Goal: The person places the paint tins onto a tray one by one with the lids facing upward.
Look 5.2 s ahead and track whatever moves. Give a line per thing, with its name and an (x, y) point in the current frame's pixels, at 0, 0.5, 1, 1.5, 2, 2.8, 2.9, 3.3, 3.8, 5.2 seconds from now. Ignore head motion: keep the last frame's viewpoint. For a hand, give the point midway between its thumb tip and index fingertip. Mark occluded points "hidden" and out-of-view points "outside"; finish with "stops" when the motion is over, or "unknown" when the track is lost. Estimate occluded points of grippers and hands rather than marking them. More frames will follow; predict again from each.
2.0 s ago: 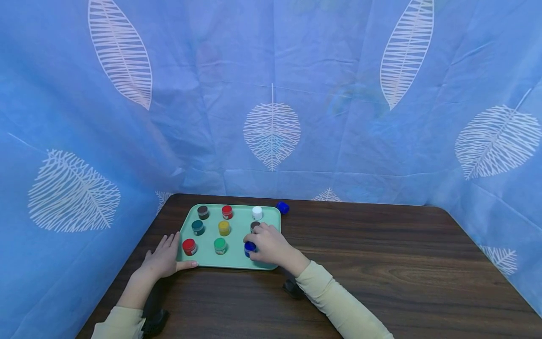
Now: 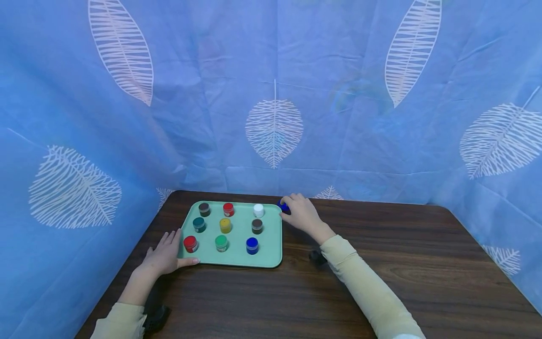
blue paint tin: (284, 206) (284, 203) (284, 202) (285, 202) (288, 203) (290, 212) (289, 213) (286, 221) (282, 230) hidden
right hand: (287, 210) (289, 203) (290, 205) (290, 203) (292, 204) (295, 212) (294, 214) (292, 221) (287, 231) unknown

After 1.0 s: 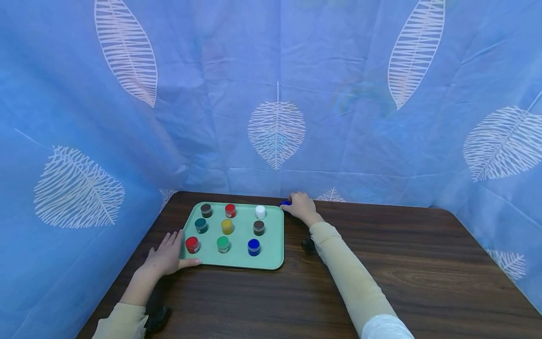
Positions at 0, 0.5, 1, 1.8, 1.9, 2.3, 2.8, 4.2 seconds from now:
blue paint tin: (286, 203) (287, 203) (290, 205) (292, 214) (291, 215) (288, 222) (283, 232) hidden
right hand: (292, 206) (292, 205) (294, 206) (297, 214) (296, 215) (294, 223) (289, 233) unknown

